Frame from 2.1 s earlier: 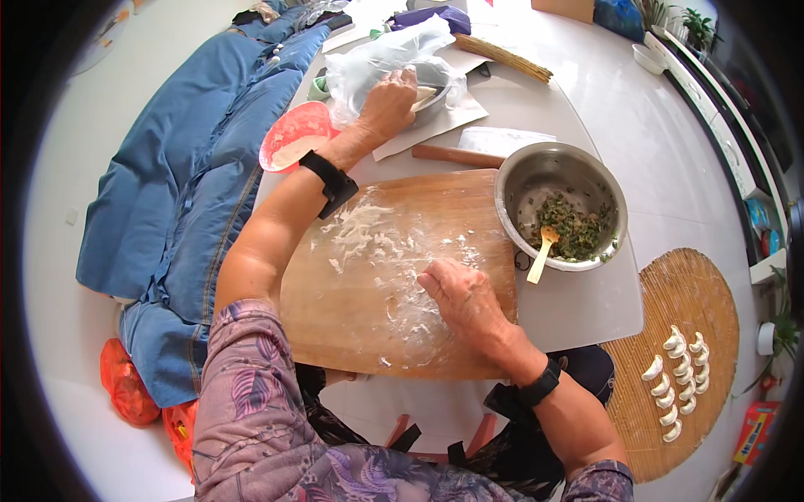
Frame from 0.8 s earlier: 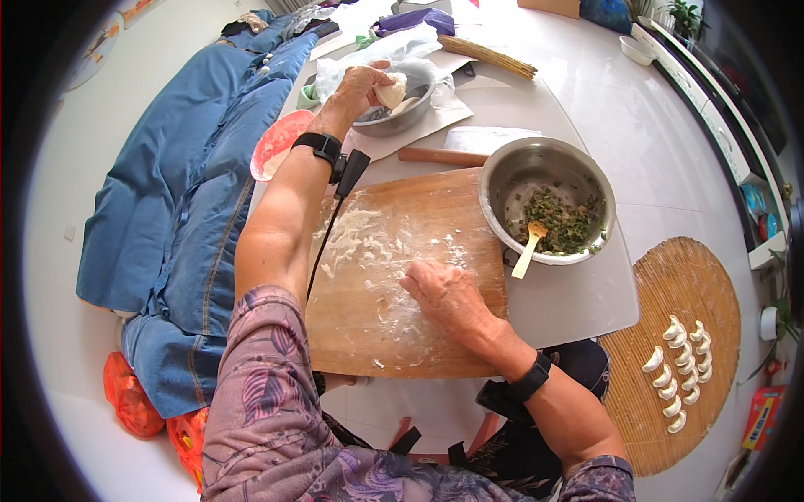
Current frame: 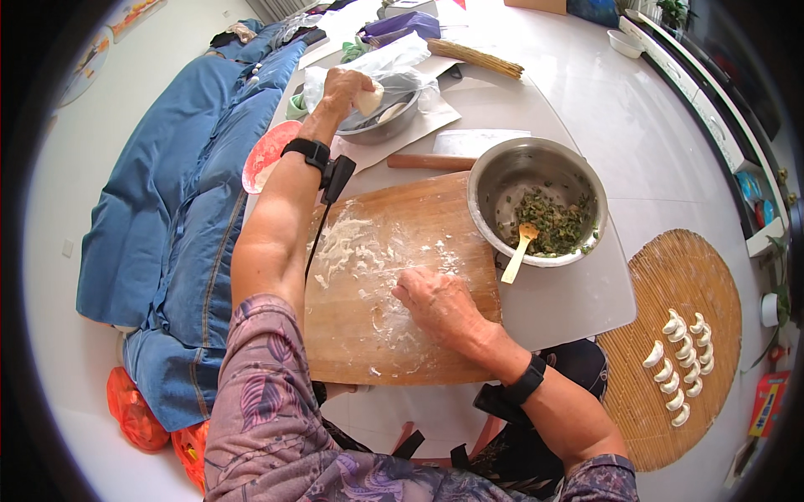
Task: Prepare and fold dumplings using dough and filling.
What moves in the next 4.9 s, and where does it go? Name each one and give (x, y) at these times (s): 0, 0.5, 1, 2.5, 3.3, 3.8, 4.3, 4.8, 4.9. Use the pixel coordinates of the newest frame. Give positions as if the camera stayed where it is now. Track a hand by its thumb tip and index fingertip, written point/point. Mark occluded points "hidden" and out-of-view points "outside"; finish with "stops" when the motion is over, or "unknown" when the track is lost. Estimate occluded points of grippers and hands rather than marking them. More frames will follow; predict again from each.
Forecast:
lump of white dough: (368, 98) (357, 94) (378, 141) (340, 244) (369, 249) (357, 235) (366, 250) (432, 287) (424, 297)
translucent white plastic bag: (377, 63) (387, 67) (381, 84) (353, 167) (353, 167) (353, 167) (353, 167) hidden hidden
left hand: (372, 86)/(370, 83) (362, 77)/(359, 73) (386, 125)/(383, 120) (357, 247)/(350, 228) (373, 262)/(367, 248) (346, 237)/(346, 229) (360, 247)/(363, 238) (420, 304)/(433, 289) (407, 310)/(423, 293)
right hand: (399, 290)/(412, 291) (401, 290)/(412, 289) (403, 290)/(413, 289) (419, 256)/(416, 264) (429, 248)/(426, 257) (420, 247)/(418, 257) (432, 235)/(427, 242) (438, 226)/(433, 232) (437, 227)/(431, 231)

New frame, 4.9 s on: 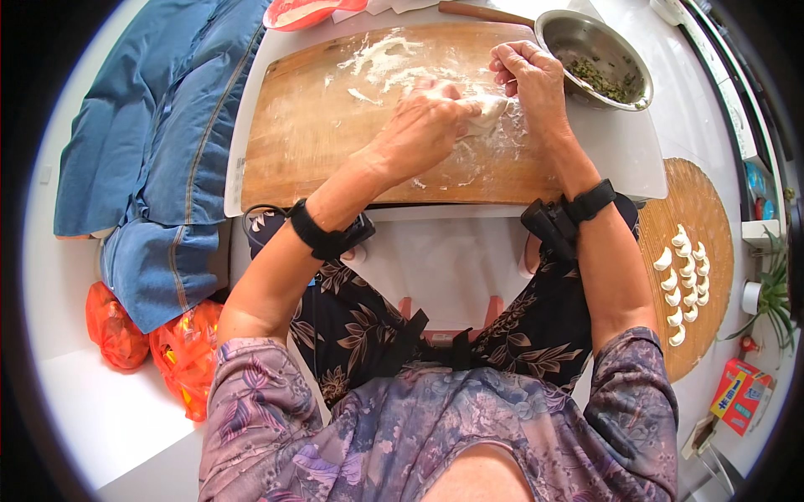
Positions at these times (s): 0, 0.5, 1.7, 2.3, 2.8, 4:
lump of white dough: (482, 112) (455, 114) (434, 102) (442, 92) (438, 97) (444, 107)
left hand: (462, 122)/(481, 108) (441, 111)/(447, 100) (409, 88)/(421, 99) (417, 93)/(428, 79) (418, 98)/(423, 88) (449, 122)/(431, 95)
right hand: (503, 50)/(494, 56) (485, 71)/(482, 65) (461, 68)/(445, 81) (461, 75)/(452, 80) (449, 94)/(443, 80) (469, 76)/(421, 85)

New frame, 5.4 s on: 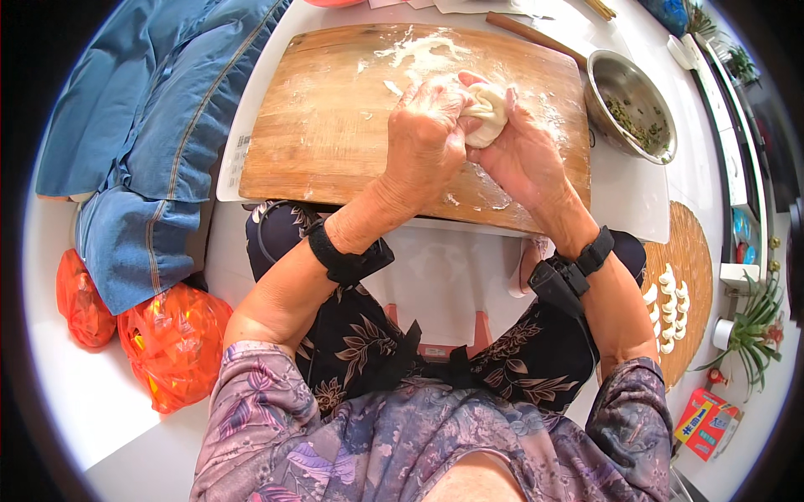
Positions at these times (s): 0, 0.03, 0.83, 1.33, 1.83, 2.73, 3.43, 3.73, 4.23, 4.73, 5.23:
lump of white dough: (482, 115) (482, 115) (489, 126) (521, 111) (534, 109) (544, 116) (538, 112) (533, 101) (538, 95) (537, 96) (531, 97)
left hand: (467, 118)/(469, 98) (464, 118)/(467, 100) (480, 127)/(480, 106) (440, 89)/(431, 72) (411, 38)/(397, 31) outside outside (471, 57)/(455, 69) (474, 78)/(478, 81) (505, 3)/(488, 17) (486, 46)/(477, 58)
right hand: (524, 88)/(466, 82) (520, 90)/(464, 84) (500, 127)/(489, 90) (526, 112)/(512, 92) (545, 107)/(530, 93) (557, 104)/(532, 95) (558, 101)/(532, 93) (550, 90)/(527, 85) (556, 85)/(537, 77) (557, 86)/(532, 79) (551, 86)/(526, 81)

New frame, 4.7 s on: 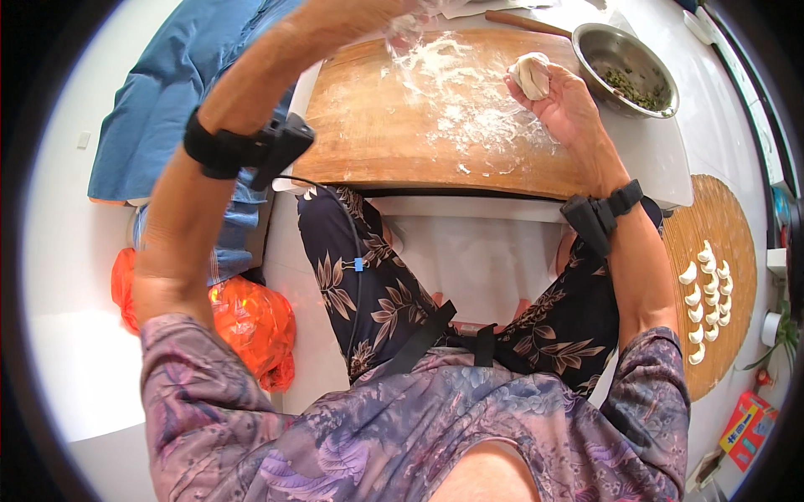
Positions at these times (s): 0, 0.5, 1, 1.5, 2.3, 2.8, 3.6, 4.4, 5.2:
lump of white dough: (531, 75) (525, 77) (532, 76) (543, 74) (557, 66) (558, 69) (561, 84) (568, 80) (529, 92)
left hand: (453, 2)/(444, 16) (461, 39)/(459, 50) (442, 59)/(458, 46) (464, 136)/(473, 111) (570, 198)/(570, 141) (552, 141)/(536, 91) (499, 104)/(482, 62) (540, 128)/(516, 77) (466, 116)/(434, 76)
right hand: (546, 62)/(525, 62) (540, 64)/(520, 64) (537, 74)/(524, 68) (553, 73)/(533, 65) (571, 60)/(546, 53) (571, 60)/(547, 55) (577, 80)/(552, 74) (586, 74)/(558, 67) (530, 113)/(518, 83)

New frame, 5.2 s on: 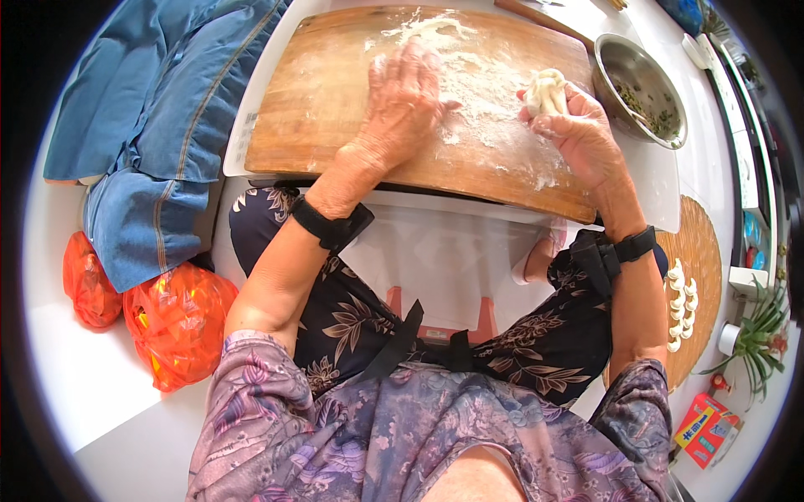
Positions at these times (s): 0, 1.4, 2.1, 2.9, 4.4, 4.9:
lump of white dough: (546, 95) (488, 112) (488, 117) (490, 119) (486, 120) (482, 125)
left hand: (464, 108)/(434, 56) (461, 111)/(470, 105) (467, 122)/(473, 115) (483, 124)/(477, 104) (471, 116)/(465, 103) (474, 122)/(464, 116)
right hand: (545, 120)/(534, 83) (491, 110)/(499, 97) (501, 126)/(499, 105) (507, 114)/(509, 102) (501, 118)/(501, 106) (509, 124)/(504, 114)

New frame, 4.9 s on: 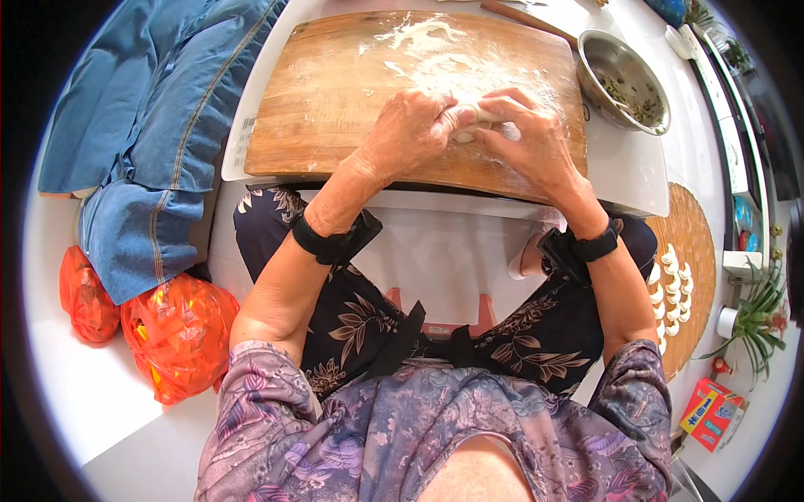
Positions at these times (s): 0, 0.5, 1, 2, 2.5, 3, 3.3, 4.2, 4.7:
lump of white dough: (470, 122) (470, 127) (472, 119) (450, 119) (441, 124) (449, 129) stops
left hand: (463, 120)/(452, 114) (452, 132)/(445, 124) (448, 122)/(448, 119) (443, 99)/(435, 98) (436, 108)/(438, 91) (442, 116)/(441, 114) (449, 122)/(448, 103) (443, 106)/(442, 87) (459, 112)/(451, 98)
right hand: (496, 119)/(490, 110) (485, 137)/(479, 110) (483, 118)/(485, 100) (462, 121)/(456, 107) (458, 129)/(461, 117) (463, 128)/(466, 110) (461, 139)/(464, 113) (472, 127)/(478, 103) (471, 130)/(476, 102)

